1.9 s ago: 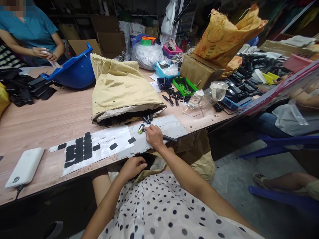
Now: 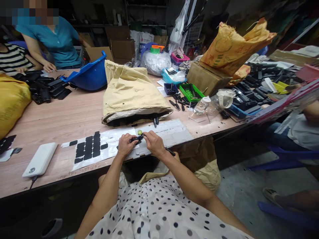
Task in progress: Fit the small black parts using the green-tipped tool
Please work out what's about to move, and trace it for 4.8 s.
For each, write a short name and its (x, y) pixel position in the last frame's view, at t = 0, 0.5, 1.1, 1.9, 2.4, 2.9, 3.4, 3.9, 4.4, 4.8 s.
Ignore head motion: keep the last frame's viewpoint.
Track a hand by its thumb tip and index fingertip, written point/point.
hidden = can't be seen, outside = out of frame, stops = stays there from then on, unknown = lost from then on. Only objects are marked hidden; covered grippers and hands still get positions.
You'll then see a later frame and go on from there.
small green-tipped hammer with black handle: (157, 144) (158, 145) (165, 137) (163, 136) (162, 135) (161, 136) (162, 135) (162, 135) (157, 143) (161, 143)
slim black plastic part: (137, 138) (137, 138) (138, 138) (150, 166) hidden hidden hidden hidden hidden hidden
left hand: (137, 139)/(137, 138) (137, 139)/(138, 137) (138, 140)/(138, 138) (147, 166)/(149, 164) (149, 168)/(149, 167) (126, 122)/(124, 125) (136, 138)/(135, 136) (138, 138)/(139, 137) stops
right hand: (146, 136)/(141, 133) (146, 138)/(142, 135) (153, 131)/(150, 130) (151, 131)/(148, 129) (150, 131)/(148, 129) (150, 131)/(148, 128) (150, 131)/(148, 128) (151, 129)/(147, 126) (145, 138)/(141, 135) (148, 136)/(145, 134)

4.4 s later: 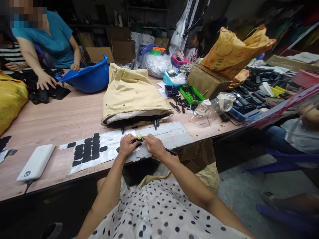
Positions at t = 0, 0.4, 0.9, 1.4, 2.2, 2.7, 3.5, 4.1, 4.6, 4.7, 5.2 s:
small green-tipped hammer with black handle: (157, 145) (161, 145) (164, 139) (163, 139) (163, 139) (163, 139) (155, 144) (160, 144) (163, 139) stops
slim black plastic part: (137, 140) (139, 140) (139, 140) (150, 168) hidden hidden hidden hidden hidden hidden hidden
slim black plastic part: (123, 129) (123, 129) (123, 129) (123, 129) (121, 127) (137, 139) (136, 139) (138, 138) (138, 139) (138, 139) (146, 169)
left hand: (139, 141)/(139, 139) (139, 141)/(139, 139) (138, 141)/(139, 140) (147, 168)/(149, 167) (124, 127)/(121, 129) (135, 139)/(135, 138) (138, 140)/(137, 139) (138, 140)/(137, 139) (138, 141)/(137, 141) (138, 141)/(137, 141) (145, 171)/(146, 170)
right hand: (145, 140)/(141, 137) (148, 138)/(145, 136) (152, 135)/(149, 133) (151, 135)/(148, 132) (151, 135)/(148, 133) (150, 135)/(148, 132) (143, 138)/(139, 135) (148, 136)/(144, 134) (151, 134)/(148, 132) stops

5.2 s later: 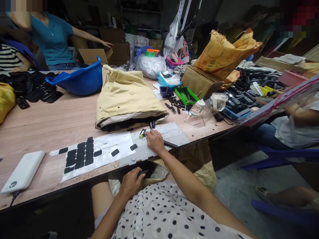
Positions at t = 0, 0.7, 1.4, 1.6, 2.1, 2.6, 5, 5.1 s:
small green-tipped hammer with black handle: (159, 141) (158, 141) (158, 141) (158, 140) (159, 141) (153, 148) (159, 139) (160, 139)
slim black plastic part: (151, 125) (151, 125) (147, 124) (138, 128) (135, 142) (132, 143) hidden hidden
left hand: (142, 174)/(143, 173) (152, 153)/(152, 155) (148, 126)/(146, 127) (140, 130)/(139, 131) (135, 144)/(135, 142) (135, 143)/(135, 143) unknown
right hand: (146, 136)/(144, 134) (146, 137)/(144, 135) (146, 138)/(144, 136) (146, 137)/(144, 135) (147, 136)/(144, 133) (140, 144)/(135, 142) (147, 137)/(144, 135) (147, 137)/(144, 135)

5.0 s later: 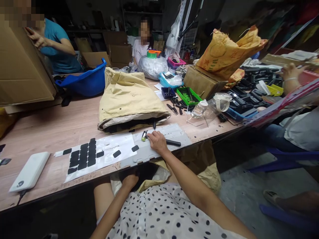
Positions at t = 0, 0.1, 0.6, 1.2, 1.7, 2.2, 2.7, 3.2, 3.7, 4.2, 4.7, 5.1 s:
small green-tipped hammer with black handle: (161, 140) (162, 140) (161, 141) (162, 141) (162, 141) (156, 148) (157, 148) (164, 140) stops
slim black plastic part: (155, 125) (155, 125) (153, 124) (144, 130) (136, 142) (135, 143) (136, 143) (138, 143) (144, 154) hidden hidden hidden
right hand: (149, 138)/(146, 135) (149, 138)/(146, 136) (150, 139)/(147, 137) (149, 138)/(147, 137) (150, 137)/(147, 136) (142, 142)/(138, 139) (143, 143)/(139, 139) (151, 136)/(147, 134) stops

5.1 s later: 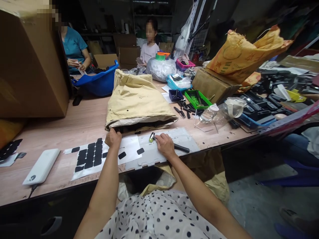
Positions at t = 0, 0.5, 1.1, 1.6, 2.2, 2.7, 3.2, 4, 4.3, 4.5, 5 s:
small green-tipped hammer with black handle: (169, 144) (169, 143) (168, 146) (159, 152) (163, 152) (171, 143) stops
left hand: (118, 131)/(117, 131) (138, 146)/(139, 144) (141, 147)/(141, 145) (142, 147)/(141, 146) (142, 147)/(141, 146) (141, 146)/(141, 146) (139, 146)/(140, 147) (151, 179)/(149, 182) (127, 131)/(126, 132) (122, 130)/(120, 129) (122, 130)/(118, 133)
right hand: (157, 139)/(154, 137) (157, 139)/(153, 137) (155, 139)/(151, 137) (146, 146)/(142, 143) (150, 144)/(146, 142) (158, 138)/(155, 136) (157, 138)/(155, 136) (156, 139)/(156, 137) stops

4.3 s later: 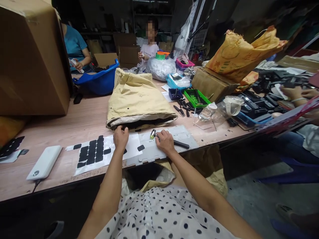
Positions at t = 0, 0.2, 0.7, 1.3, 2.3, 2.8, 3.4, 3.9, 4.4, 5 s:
small green-tipped hammer with black handle: (170, 141) (170, 141) (170, 141) (170, 141) (160, 148) (167, 143) (171, 140) stops
slim black plastic part: hidden hidden (118, 129) (142, 142) (140, 143) (142, 142) (145, 146) hidden hidden hidden
left hand: (127, 129)/(126, 130) (122, 128)/(120, 128) (122, 128)/(119, 131) (142, 143)/(142, 141) (140, 144)/(142, 143) (141, 144)/(142, 143) (145, 148)/(146, 147) (143, 176)/(145, 173) (140, 144)/(139, 147) (126, 136)/(125, 135)
right hand: (156, 137)/(155, 135) (157, 138)/(156, 137) (157, 137)/(156, 137) (157, 137)/(155, 136) (146, 142)/(144, 140) (154, 137)/(151, 134) (158, 136)/(155, 134) stops

